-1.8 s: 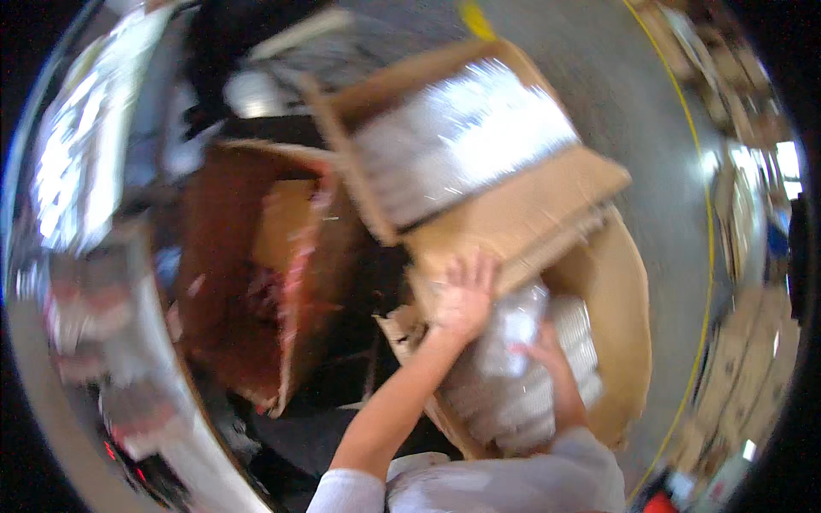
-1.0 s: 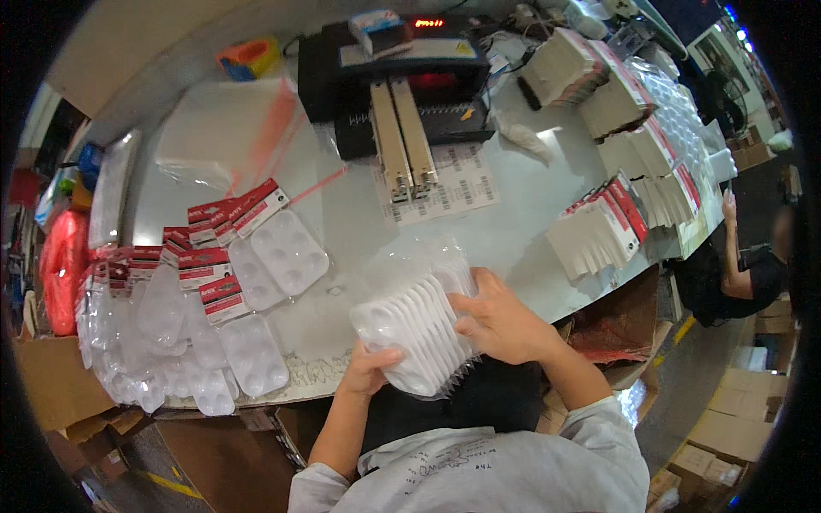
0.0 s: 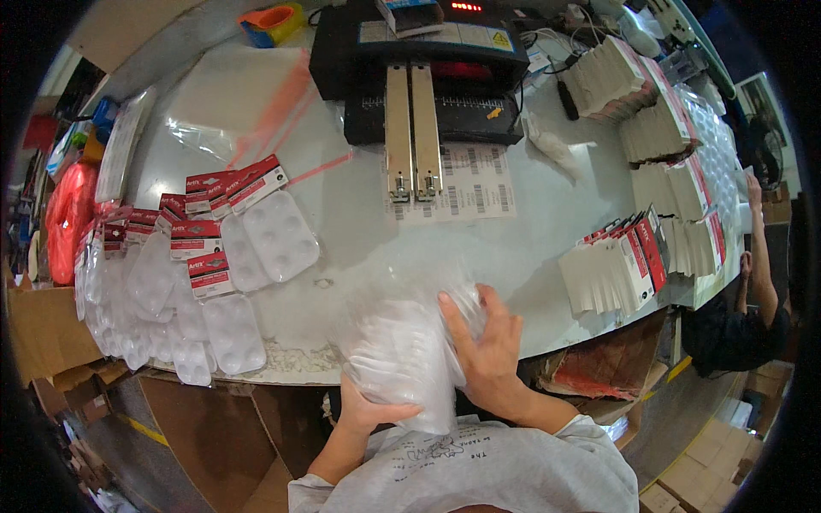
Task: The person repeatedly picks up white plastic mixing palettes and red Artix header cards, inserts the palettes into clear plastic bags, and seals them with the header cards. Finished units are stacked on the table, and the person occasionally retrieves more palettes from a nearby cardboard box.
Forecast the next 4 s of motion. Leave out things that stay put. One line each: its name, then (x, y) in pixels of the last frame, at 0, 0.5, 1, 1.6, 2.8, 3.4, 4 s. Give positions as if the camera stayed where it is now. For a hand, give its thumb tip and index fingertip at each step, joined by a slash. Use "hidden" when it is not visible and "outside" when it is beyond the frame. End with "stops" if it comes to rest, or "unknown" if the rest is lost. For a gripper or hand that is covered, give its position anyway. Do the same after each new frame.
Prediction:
stack of bagged white palettes: (462, 321) (480, 323) (476, 334) stops
bagged white mixing palette: hidden hidden hidden (414, 357) (423, 377) (430, 367) (423, 360)
red Artix header card: hidden hidden hidden hidden (659, 238) (464, 290) (445, 287)
left hand: (414, 408)/(392, 337) (395, 349)/(354, 314) (404, 356)/(367, 317) (389, 320)/(372, 321) (408, 319)/(418, 310) (416, 318)/(420, 322) (394, 302)/(395, 309)
right hand: (458, 334)/(446, 296) (483, 343)/(507, 279) (488, 343)/(520, 292) (552, 140)/(565, 127) (627, 252)/(656, 228) (444, 293)/(458, 278) (460, 267)/(469, 254)

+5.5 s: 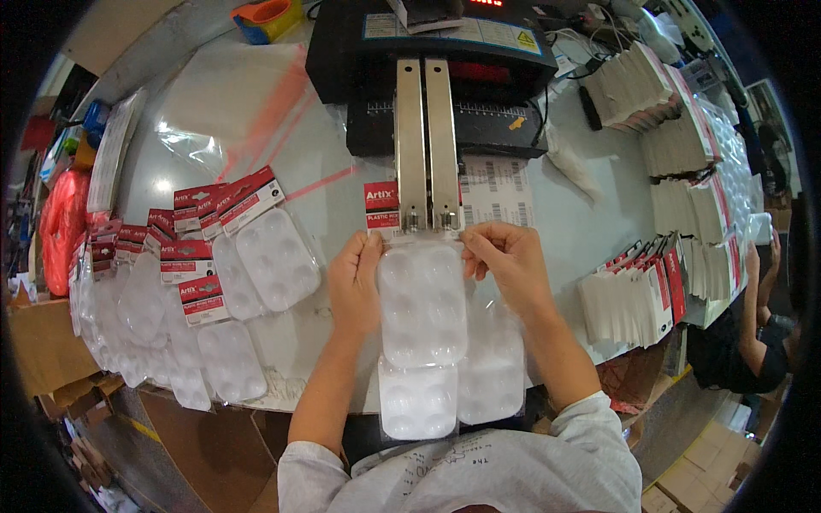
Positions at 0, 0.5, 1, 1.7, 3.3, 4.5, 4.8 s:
bagged white mixing palette: (422, 305) (309, 327) stops
red Artix header card: (408, 208) (229, 261) stops
bagged white mixing palette: hidden (419, 386) (436, 400) (422, 388) (348, 318) (262, 335) (262, 335)
red Artix header card: hidden (678, 267) (471, 327) (431, 308) (336, 223) (257, 265) (257, 265)
bagged white mixing palette: hidden hidden hidden hidden hidden (442, 401) (428, 389)
red Artix header card: hidden hidden hidden hidden hidden (466, 327) (424, 300)
left hand: (374, 238)/(379, 262) (381, 349)/(367, 347) (422, 353)/(429, 349) (374, 329)/(387, 342) (297, 246)/(305, 247) (408, 342)/(409, 347) (372, 325)/(382, 338)
right hand: (473, 240)/(467, 245) (664, 273)/(680, 255) (458, 339)/(473, 310) (484, 335)/(480, 331) (591, 249)/(611, 209) (465, 333)/(477, 312) (487, 333)/(479, 335)

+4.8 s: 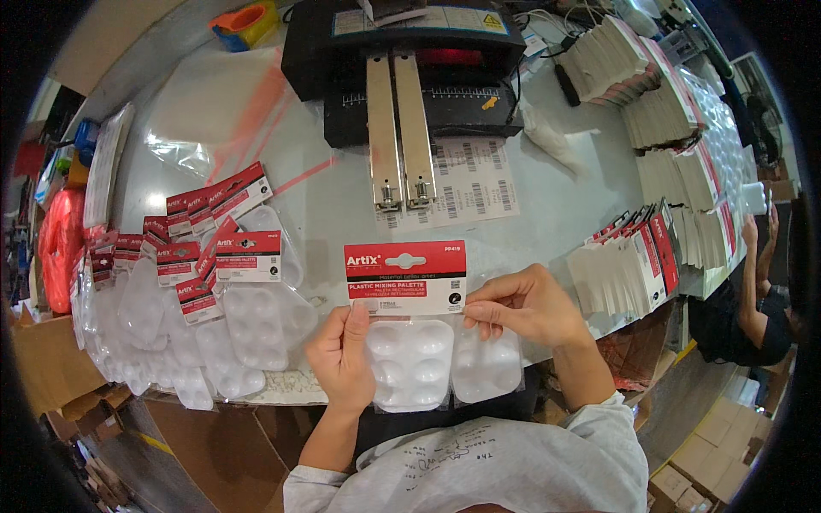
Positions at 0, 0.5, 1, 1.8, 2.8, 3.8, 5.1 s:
bagged white mixing palette: (410, 364) (398, 315) (398, 305) (324, 302) stops
red Artix header card: (405, 278) (390, 233) (388, 217) (315, 240) stops
bagged white mixing palette: hidden hidden hidden (409, 361) (416, 365) (406, 283) (258, 312)
red Artix header card: hidden hidden hidden (658, 240) (433, 286) (387, 195) (227, 248)
left hand: (358, 308)/(370, 321) (353, 250)/(360, 270) (352, 238)/(366, 258) (346, 319)/(333, 312) (380, 313)/(385, 321) (351, 216)/(362, 232) (389, 330)/(389, 331)
right hand: (473, 310)/(466, 313) (448, 250)/(445, 262) (453, 238)/(447, 250) (652, 257)/(672, 224) (449, 299)/(460, 278) (447, 211)/(444, 223) (524, 298)/(532, 255)

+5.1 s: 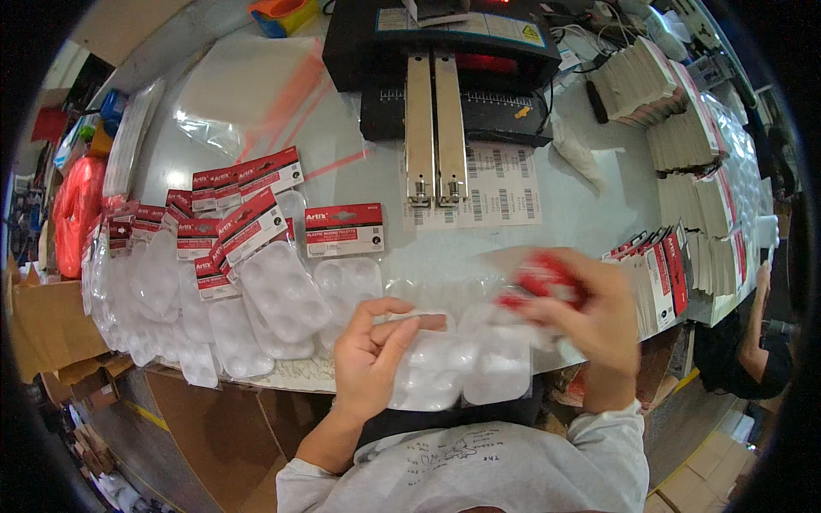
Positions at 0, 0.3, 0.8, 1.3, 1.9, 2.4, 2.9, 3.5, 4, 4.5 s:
bagged white mixing palette: (434, 369) (438, 369) (450, 350) (431, 331) (362, 291) (333, 282) stops
red Artix header card: (539, 292) (471, 295) (471, 279) (428, 249) (355, 206) stops
bagged white mixing palette: hidden hidden hidden hidden hidden (422, 360) (429, 358) (421, 344) (428, 304) (429, 281)
red Artix header card: hidden hidden hidden hidden hidden (686, 256) (448, 286) (427, 267) (418, 224) (420, 199)
left hand: (407, 323)/(407, 324) (425, 321)/(423, 320) (414, 302)/(414, 315) (380, 264)/(387, 282) (328, 236)/(323, 240) (394, 313)/(377, 314) (396, 316)/(400, 307) (375, 289)/(384, 291) (378, 242)/(384, 258) (381, 214)/(388, 233)
right hand: (542, 303)/(553, 263) (460, 304)/(474, 287) (473, 291)/(483, 268) (483, 273)/(479, 286) (596, 239)/(620, 210) (673, 266)/(685, 250) (446, 306)/(457, 281) (476, 297)/(475, 299) (470, 240)/(467, 256) (473, 216)/(468, 228)

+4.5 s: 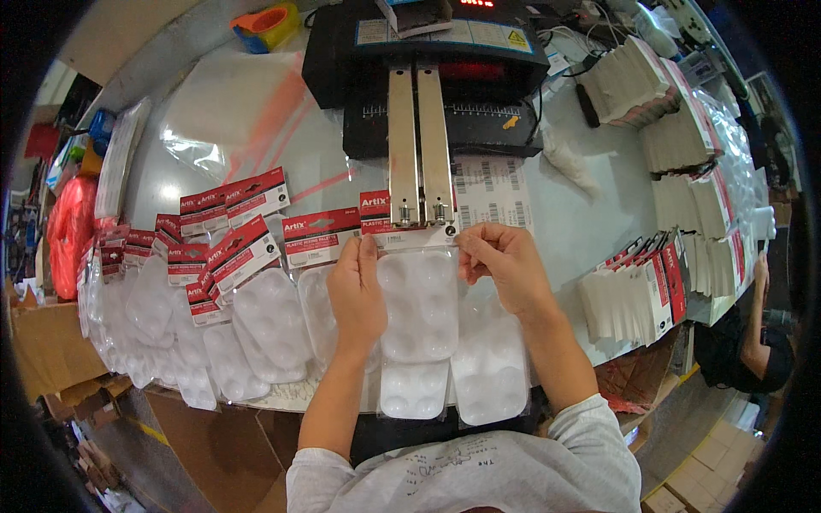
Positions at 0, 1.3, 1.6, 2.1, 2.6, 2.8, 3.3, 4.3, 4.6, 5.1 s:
bagged white mixing palette: (418, 305) (334, 289) stops
red Artix header card: (407, 219) (279, 242) stops
bagged white mixing palette: hidden (446, 387) (449, 385) (428, 373) (415, 308) (416, 297) (230, 326) stops
red Artix header card: hidden (477, 320) (470, 315) (439, 298) (406, 223) (404, 210) (212, 261) stops
bagged white mixing palette: hidden hidden hidden hidden hidden hidden (416, 376) (485, 358) (471, 389) (448, 382)
red Artix header card: hidden hidden hidden hidden hidden hidden (671, 275) (685, 272) (520, 321) (472, 320)
left hand: (369, 235)/(377, 253) (426, 347)/(429, 341) (429, 341)/(429, 342) (391, 322)/(396, 323) (367, 248)/(374, 266) (365, 234)/(373, 251) (320, 312)/(289, 292) (466, 334)/(447, 330) (449, 356)/(440, 343) (436, 343)/(436, 353)
right hand: (463, 234)/(458, 246) (473, 343)/(488, 313) (469, 336)/(483, 314) (486, 326)/(489, 325) (458, 241)/(459, 255) (458, 232)/(456, 241) (659, 287)/(687, 249) (662, 282)/(683, 258) (511, 346)/(522, 293) (470, 339)/(482, 316)

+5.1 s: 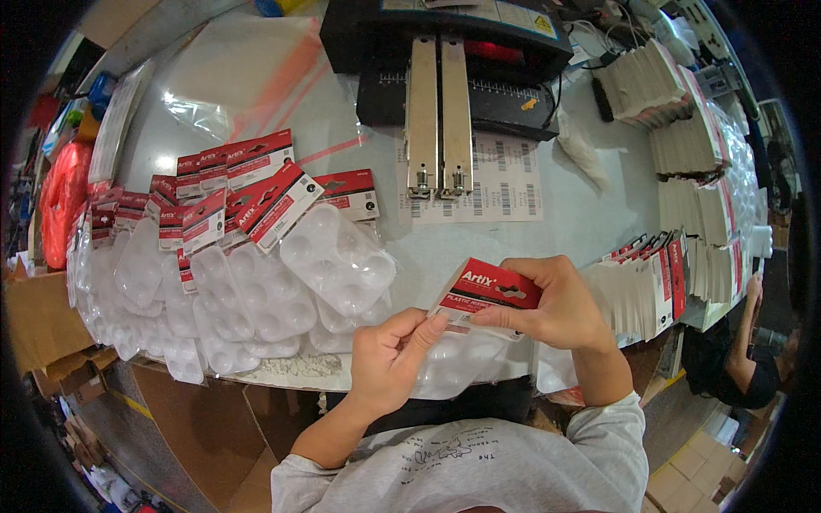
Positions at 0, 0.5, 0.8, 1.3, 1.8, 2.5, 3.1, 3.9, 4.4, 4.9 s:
stack of bagged white palettes: (554, 367) (554, 367) (554, 367) (554, 367) (566, 344) (477, 350) stops
bagged white mixing palette: (455, 362) (444, 357) (432, 354) (418, 274) (281, 290) stops
red Artix header card: (488, 296) (452, 279) (436, 270) (413, 183) (266, 207) stops
bagged white mixing palette: hidden hidden hidden hidden hidden (464, 342) (464, 369) (432, 355) (423, 310) (419, 271)
red Artix header card: hidden hidden hidden hidden hidden (673, 273) (681, 270) (449, 278) (421, 221) (416, 181)
left hand: (443, 320)/(440, 331) (408, 307)/(411, 321) (384, 296)/(392, 317) (369, 200)/(381, 222) (359, 306)/(328, 283) (434, 305)/(423, 298) (443, 315)/(455, 306) (397, 303)/(404, 304) (373, 244)/(381, 263) (375, 206)/(378, 224)
right hand: (478, 318)/(490, 296) (494, 296)/(500, 281) (500, 304)/(492, 313) (468, 205)/(461, 215) (567, 341)/(600, 312) (673, 292)/(708, 272) (655, 273)/(666, 248) (492, 301)/(496, 285) (479, 242)/(475, 260) (473, 210)/(466, 220)

